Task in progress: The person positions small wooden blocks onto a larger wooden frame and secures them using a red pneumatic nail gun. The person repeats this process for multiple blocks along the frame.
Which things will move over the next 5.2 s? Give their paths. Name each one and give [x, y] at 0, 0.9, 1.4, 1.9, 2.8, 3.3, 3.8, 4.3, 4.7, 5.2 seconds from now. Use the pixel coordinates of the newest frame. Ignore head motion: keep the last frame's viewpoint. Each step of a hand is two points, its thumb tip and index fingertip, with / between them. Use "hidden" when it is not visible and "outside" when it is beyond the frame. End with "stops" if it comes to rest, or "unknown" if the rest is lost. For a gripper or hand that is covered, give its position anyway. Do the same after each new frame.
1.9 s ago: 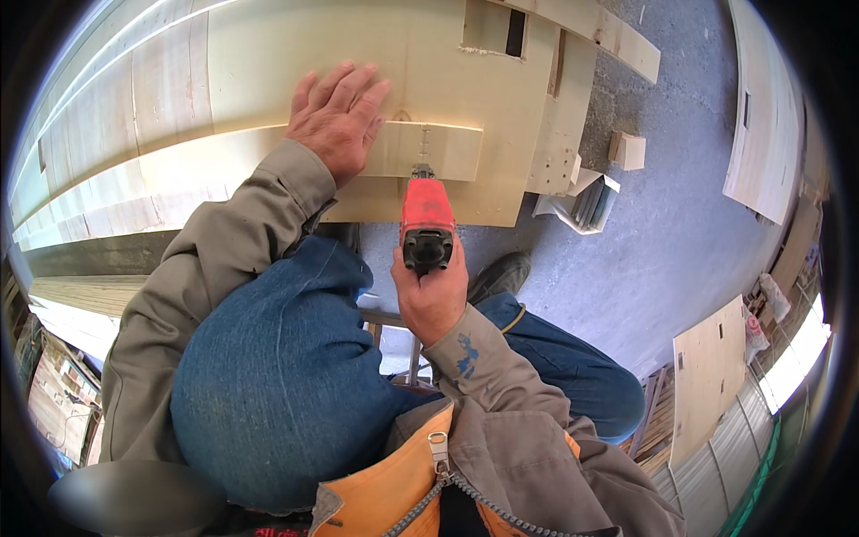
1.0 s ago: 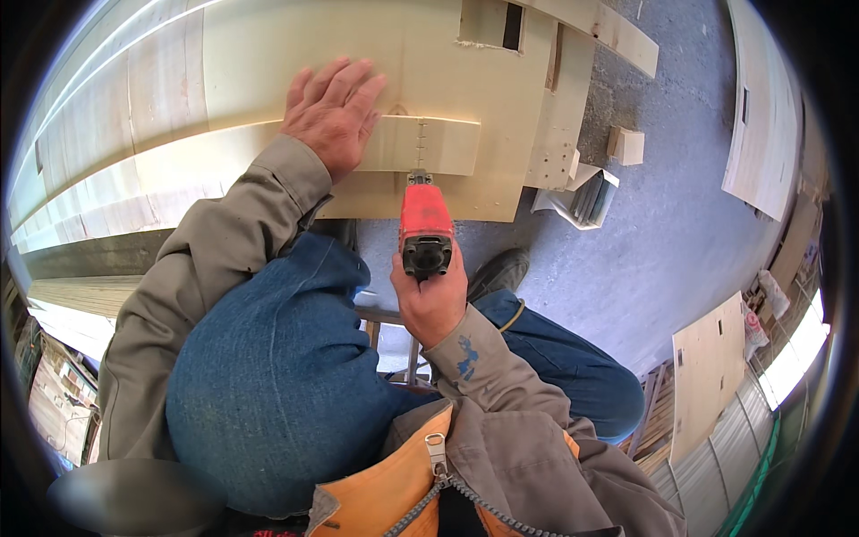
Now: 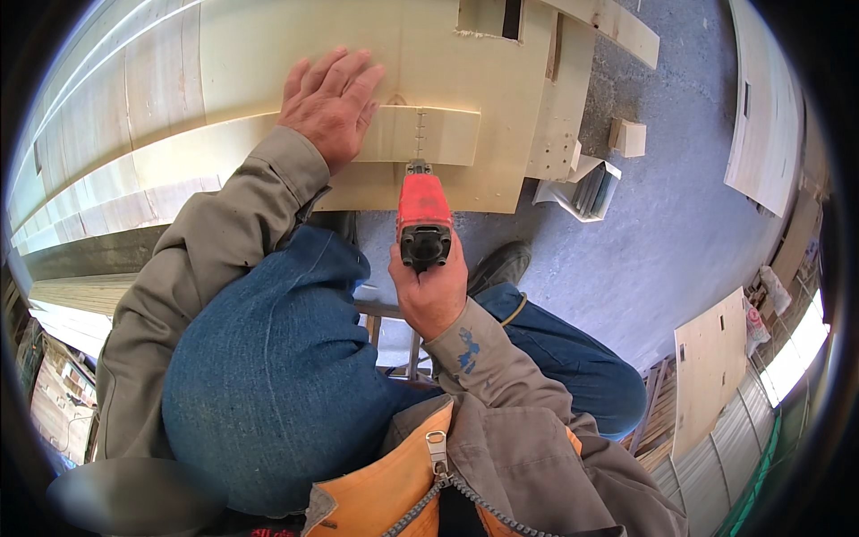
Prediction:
red pneumatic nail gun: [423, 216] [424, 233] [488, 242] [712, 445] [569, 276] [550, 263] [578, 300] [578, 300] hidden hidden
long plywood strip with end block: [201, 152] [201, 152] [201, 152] [201, 152] [201, 152] [201, 152] [150, 171] [103, 236] [51, 340] [63, 400]
left hand: [364, 103]/[377, 67] [366, 101]/[376, 66] [369, 98]/[376, 64] [280, 156]/[270, 120] [236, 278]/[221, 245] [249, 222]/[239, 168] [274, 150]/[282, 81] [257, 170]/[262, 136] [189, 299]/[172, 250] [78, 382]/[70, 340]
right hand: [393, 262]/[415, 218] [397, 278]/[412, 237] [456, 273]/[471, 248] [714, 337]/[717, 323] [566, 264]/[563, 255] [551, 263]/[550, 259] [640, 279]/[649, 269] [590, 276]/[666, 216] [468, 317]/[450, 221] [495, 491]/outside

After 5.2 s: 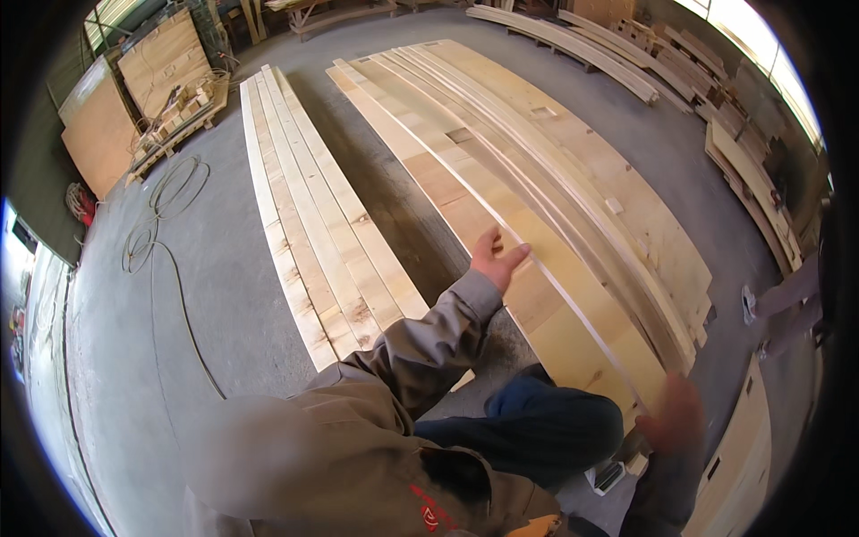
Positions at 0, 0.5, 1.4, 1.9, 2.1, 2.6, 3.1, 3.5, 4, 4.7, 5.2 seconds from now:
long plywood strip with end block: [476, 195] [461, 204] [400, 212] [311, 213] [298, 225] [313, 245] [307, 265] [294, 275] [264, 276] [271, 263] [270, 264]
left hand: [525, 245]/[503, 228] [517, 254]/[523, 254] [457, 244]/[465, 238] [366, 229]/[376, 225] [348, 242]/[359, 242] [376, 295]/[386, 298] [329, 284]/[338, 291] [328, 327]/[323, 323] [299, 325]/[295, 325] [332, 330]/[302, 336] [328, 336]/[301, 339]
right hand: [645, 419]/[672, 375] [598, 453]/[639, 402] [558, 455]/[589, 403] [483, 424]/[509, 366] [451, 414]/[475, 361] [441, 413]/[465, 363] [501, 409]/[540, 372] [518, 420]/[547, 392] [529, 409]/[550, 387] [533, 401]/[552, 380] [532, 398]/[550, 377]

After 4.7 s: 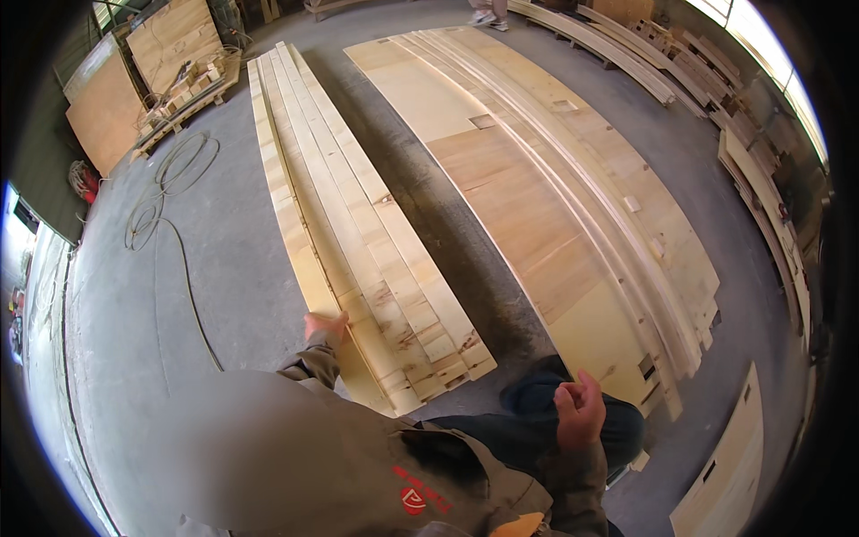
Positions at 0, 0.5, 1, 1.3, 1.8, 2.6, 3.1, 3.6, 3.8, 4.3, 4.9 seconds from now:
long plywood strip with end block: [295, 242] [296, 241] [300, 237] [308, 241] [316, 248] [326, 246] [360, 244] stops
left hand: [348, 314]/[314, 320] [343, 320]/[314, 323] [340, 317]/[310, 319] [345, 319]/[317, 322] [346, 319]/[314, 321] [350, 325]/[327, 328] [366, 315]/[344, 281] [478, 344]/[483, 321] [503, 341]/[512, 320] [565, 289]/[578, 270] [655, 389]/[672, 376]
right hand: [560, 391]/[577, 371] [558, 388]/[575, 368] [555, 386]/[573, 366] [554, 386]/[571, 366] [555, 389]/[572, 369] [553, 391]/[572, 371] [556, 393]/[575, 370] [667, 477]/[683, 467] [641, 499]/[659, 485] outside outside

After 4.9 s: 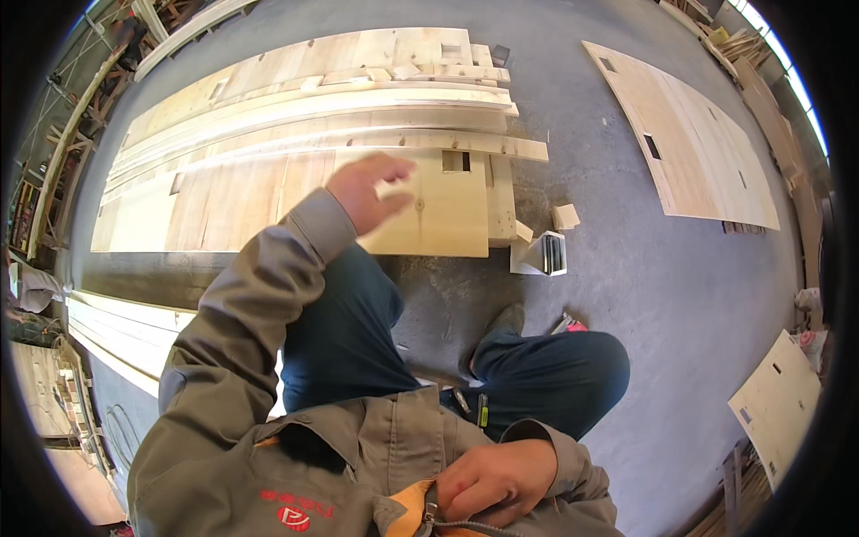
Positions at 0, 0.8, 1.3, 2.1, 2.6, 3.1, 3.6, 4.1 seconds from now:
long plywood strip: [315, 103] [315, 103] [341, 90] [329, 93] [274, 144] [207, 186] [216, 189] [218, 210]
left hand: [406, 201]/[411, 169] [432, 240]/[442, 218] [439, 216]/[448, 195] [453, 225]/[457, 204] [455, 247]/[461, 207] [274, 187]/[261, 195] [299, 190]/[304, 196] [302, 207]/[310, 212]
right hand: [474, 527]/[441, 520] [519, 162]/[517, 136] [504, 116]/[500, 90] [509, 119]/[502, 103] [496, 204]/[489, 174] [505, 261]/[497, 211] [505, 271]/[501, 226] [505, 246]/[496, 205]

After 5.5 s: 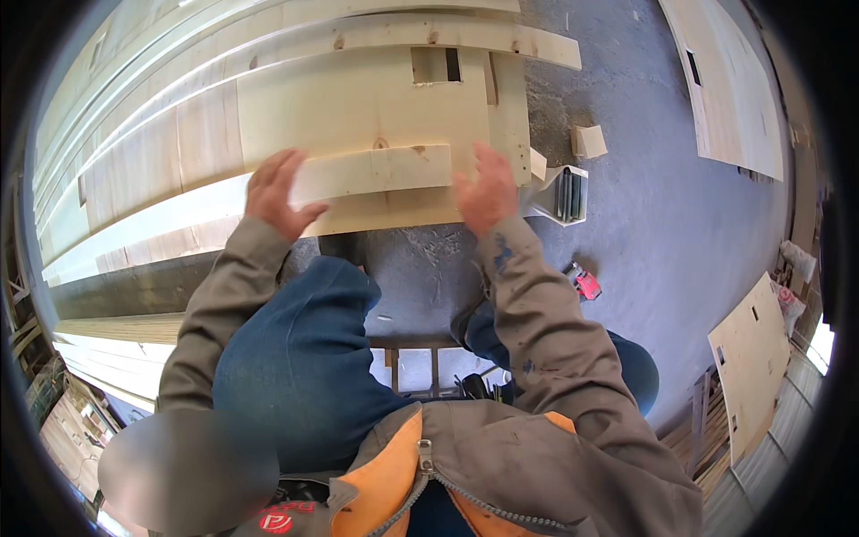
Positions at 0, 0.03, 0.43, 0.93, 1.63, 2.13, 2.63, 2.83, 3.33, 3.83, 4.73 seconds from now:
long plywood strip: [221, 204] [221, 204] [239, 196] [233, 198] [226, 199] [238, 196] [245, 190] [246, 189] [249, 189] [245, 190] [241, 165]
small wooden block: [537, 164] [537, 164] [537, 164] [537, 164] [561, 140] [451, 167] [445, 161] stops
left hand: [309, 202]/[289, 154] [318, 201]/[305, 151] [335, 195]/[338, 148] [316, 202]/[318, 154] [321, 202]/[321, 157] [365, 201]/[370, 142] [383, 193]/[390, 140] [389, 191]/[395, 138] [378, 183]/[381, 134] [372, 185]/[375, 137] [378, 180]/[404, 122]
right hand: [454, 175]/[471, 141] [460, 178]/[476, 148] [430, 193]/[437, 189] [535, 171]/[550, 146] [543, 156]/[569, 139] [449, 194]/[479, 146] [451, 188]/[462, 140] [451, 185]/[455, 138] [452, 187]/[452, 142] stops

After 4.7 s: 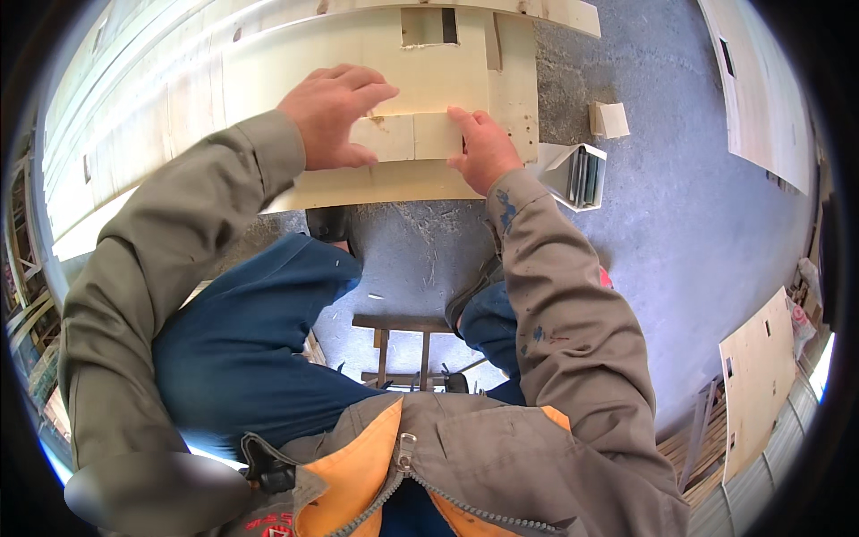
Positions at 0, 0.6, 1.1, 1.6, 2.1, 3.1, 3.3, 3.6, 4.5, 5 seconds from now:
red pneumatic nail gun: [604, 278] [604, 278] [604, 278] [604, 278] [589, 289] [728, 220] [541, 162] [349, 190] [389, 170] [383, 163]
long plywood strip: [215, 141] [236, 162] [231, 165] [266, 156] [241, 167] [215, 172] [210, 176] [222, 166] [233, 160] [240, 156]
left hand: [363, 153]/[392, 90] [413, 160]/[414, 108] [412, 158]/[413, 111] [395, 151]/[402, 105] [405, 156]/[406, 105] [416, 157]/[416, 110] stops
right hand: [451, 159]/[450, 113] [448, 161]/[449, 113] [539, 157]/[539, 105] [587, 284]/[602, 287] [570, 293]/[573, 297] [727, 218]/[725, 190] [605, 181]/[609, 168] [425, 233]/[444, 207] [402, 235]/[420, 203] [403, 230]/[416, 206]

